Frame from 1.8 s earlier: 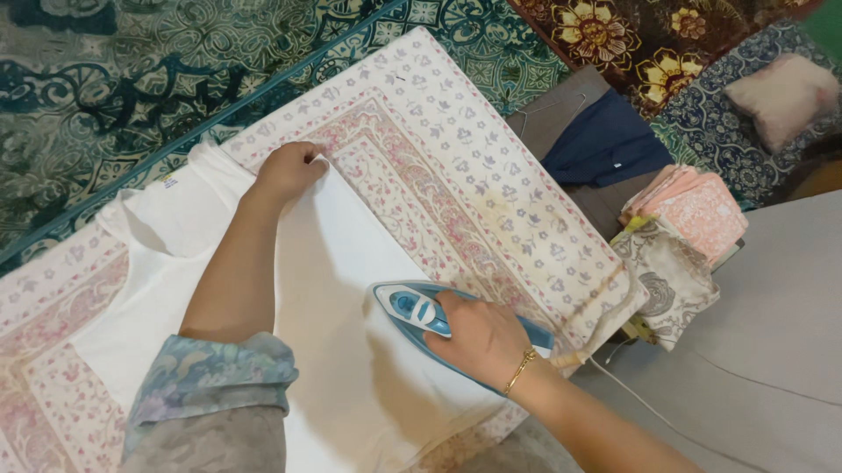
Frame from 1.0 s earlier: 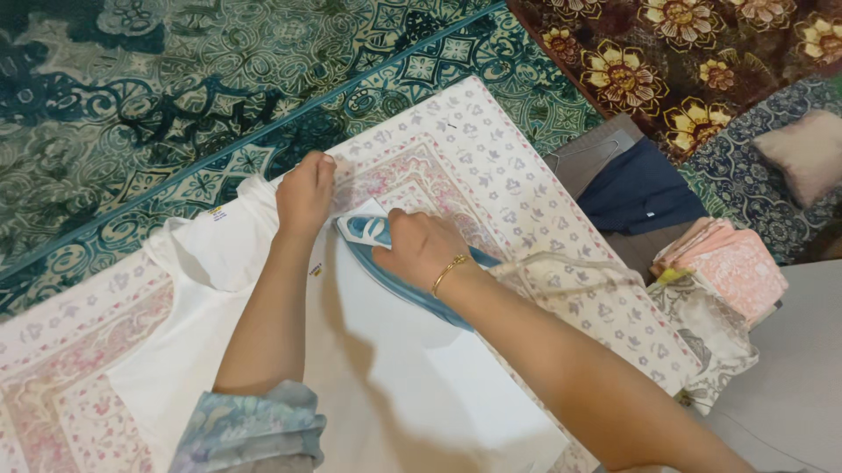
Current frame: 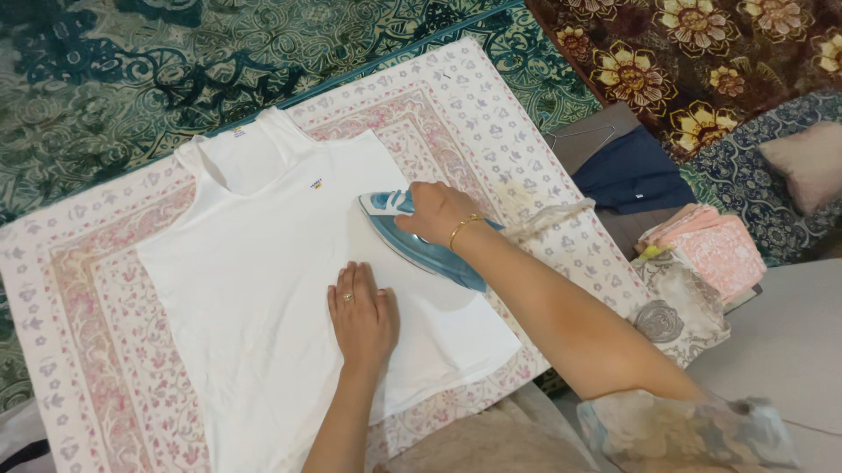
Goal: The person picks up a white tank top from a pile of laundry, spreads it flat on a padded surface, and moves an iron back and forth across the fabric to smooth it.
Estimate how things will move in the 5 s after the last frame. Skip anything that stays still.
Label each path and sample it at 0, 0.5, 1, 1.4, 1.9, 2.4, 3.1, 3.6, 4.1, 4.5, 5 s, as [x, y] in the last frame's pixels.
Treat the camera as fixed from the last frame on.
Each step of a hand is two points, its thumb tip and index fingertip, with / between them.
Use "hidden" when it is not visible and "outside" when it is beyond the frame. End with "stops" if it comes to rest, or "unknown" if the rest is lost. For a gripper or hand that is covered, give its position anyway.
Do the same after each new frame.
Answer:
blue and white steam iron: [424, 236] [489, 328] [490, 332] [488, 336] [483, 327] [496, 368] [495, 384] [465, 396] [404, 427] stops
left hand: [381, 293]/[362, 266] [380, 298]/[363, 271] [332, 347]/[313, 326] [300, 459]/[303, 445] [434, 409]/[434, 401] [443, 433]/[439, 431] outside outside [211, 470]/outside outside/[207, 471] outside
right hand: [396, 218]/[421, 210] [460, 318]/[480, 301] [465, 334]/[480, 310] [470, 345]/[471, 318] [457, 331]/[464, 302] [477, 395]/[481, 362] [475, 401]/[470, 363] [453, 425]/[443, 388] [391, 465]/[385, 425] [394, 461]/[392, 424] [389, 453]/[384, 412]

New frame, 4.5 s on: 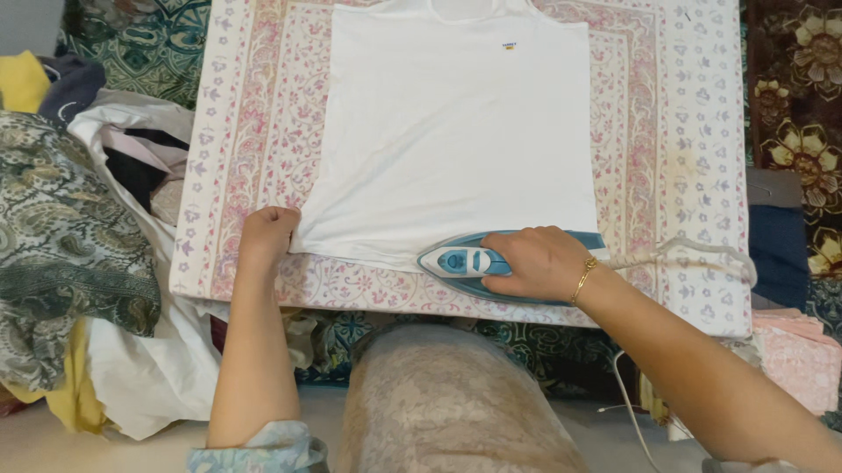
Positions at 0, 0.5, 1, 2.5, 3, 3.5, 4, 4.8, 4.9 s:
blue and white steam iron: [507, 263] [508, 259] [529, 259] [307, 223] [391, 240] [540, 270] [603, 272] [538, 270] [529, 267]
left hand: [291, 220]/[295, 222] [279, 205]/[277, 213] [274, 196]/[280, 205] [201, 231]/[209, 228] [295, 257]/[283, 232] [314, 258]/[296, 235] [318, 257]/[301, 236] [305, 266]/[279, 251] [300, 264]/[272, 252]
right hand: [488, 281]/[493, 258] [486, 273]/[490, 246] [508, 278]/[510, 250] [263, 234]/[285, 213] [353, 249]/[373, 224] [520, 270]/[528, 242] [586, 263]/[599, 237] [515, 271]/[523, 245] [504, 273]/[513, 246]

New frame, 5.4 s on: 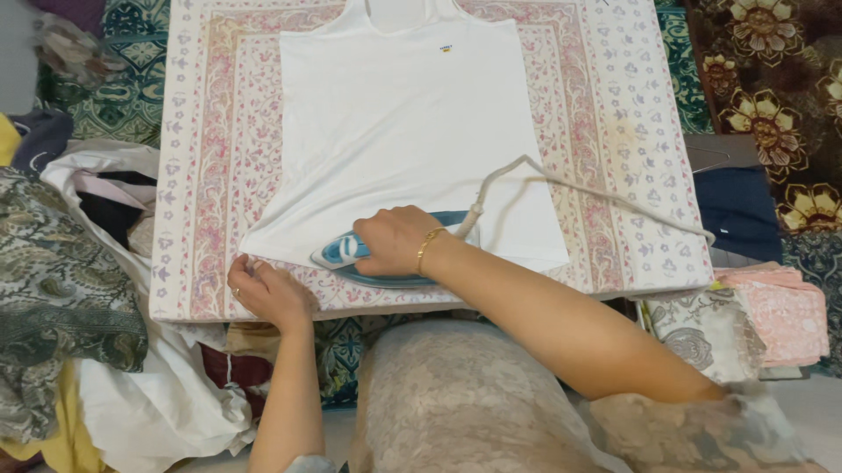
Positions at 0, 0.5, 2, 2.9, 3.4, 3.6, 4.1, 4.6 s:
blue and white steam iron: [392, 250] [420, 247] [643, 152] [643, 152] [643, 152] [643, 152] [631, 166] [561, 251]
white tank top: [408, 138] [408, 138] [408, 138] [416, 141] [432, 161] [433, 163] [428, 168] [428, 168]
left hand: [258, 264]/[244, 260] [321, 243]/[304, 228] [387, 242]/[359, 213] [281, 264]/[275, 262] [306, 294]/[292, 289] [306, 278]/[293, 282] [414, 270]/[404, 241] [472, 287]/[461, 246]
right hand: [359, 264]/[369, 245] [385, 254]/[404, 236] [557, 243]/[576, 230] [586, 234]/[593, 231] [630, 248]/[628, 246] [653, 188]/[653, 188] [638, 156]/[655, 135] [566, 240]/[588, 235]

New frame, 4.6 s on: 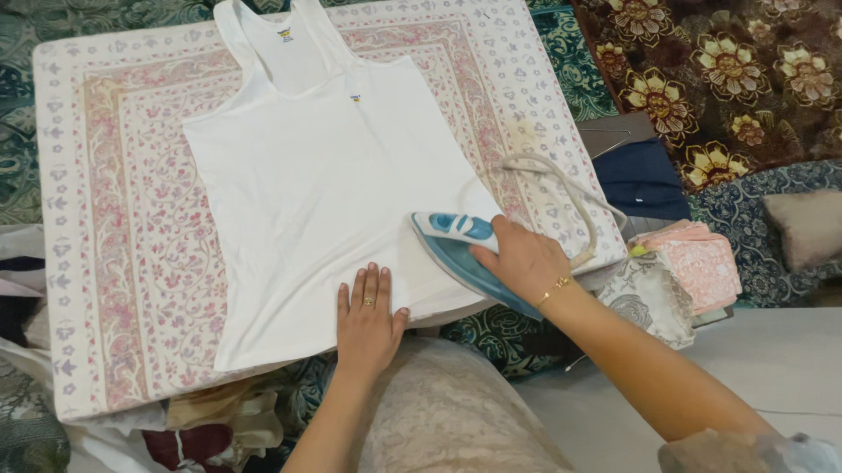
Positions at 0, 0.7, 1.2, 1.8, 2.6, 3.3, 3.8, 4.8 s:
blue and white steam iron: [480, 258] [505, 248] [484, 270] [471, 264] [426, 111] [368, 92] [307, 103] [339, 104]
white tank top: [335, 204] [335, 204] [335, 204] [335, 204] [345, 201] [334, 193] [328, 181] [326, 194]
left hand: [404, 310]/[386, 271] [401, 312]/[382, 274] [397, 317]/[378, 278] [308, 295]/[302, 271] [197, 143]/[187, 153] [148, 115]/[155, 118] [172, 102]/[175, 123] [146, 106]/[150, 112]
right hand: [476, 248]/[499, 239] [499, 235]/[525, 227] [481, 285]/[487, 255] [463, 283]/[479, 256] [410, 78]/[439, 76] [348, 76]/[375, 68] [280, 89]/[308, 80] [317, 83]/[349, 77]

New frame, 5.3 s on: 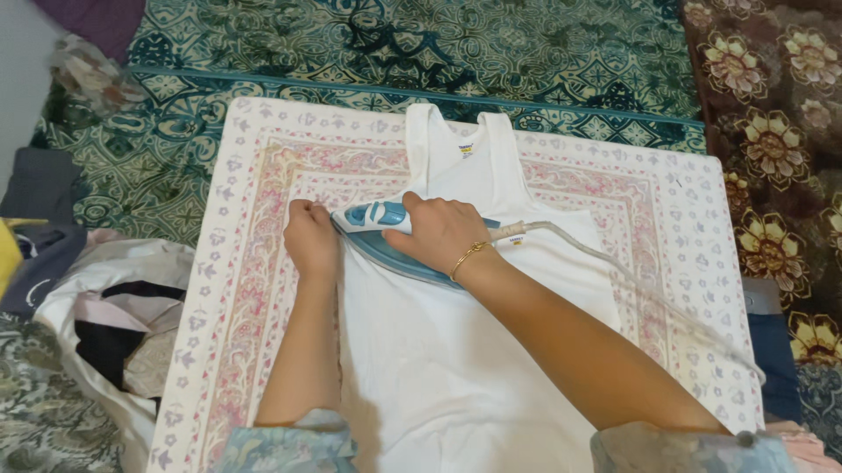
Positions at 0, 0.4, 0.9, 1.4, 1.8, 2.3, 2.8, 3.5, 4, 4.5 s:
blue and white steam iron: [408, 238] [383, 241] [373, 253] [375, 267] [384, 328] [392, 447] [387, 331] [362, 469] [385, 273] [388, 269]
white tank top: [467, 342] [476, 349] [473, 369] [468, 381] [474, 402] [486, 392] [470, 404] [468, 379] [469, 390] [467, 402]
left hand: [313, 207]/[314, 211] [348, 293]/[340, 291] [359, 407]/[344, 423] outside outside outside outside outside outside outside
right hand: [389, 234]/[416, 220] [358, 237]/[388, 216] [356, 242]/[385, 229] [351, 253]/[380, 231] [363, 319]/[393, 291] [377, 470]/[397, 421] [364, 320]/[398, 295] outside/[363, 450] [378, 267]/[391, 234] [401, 238]/[393, 237]

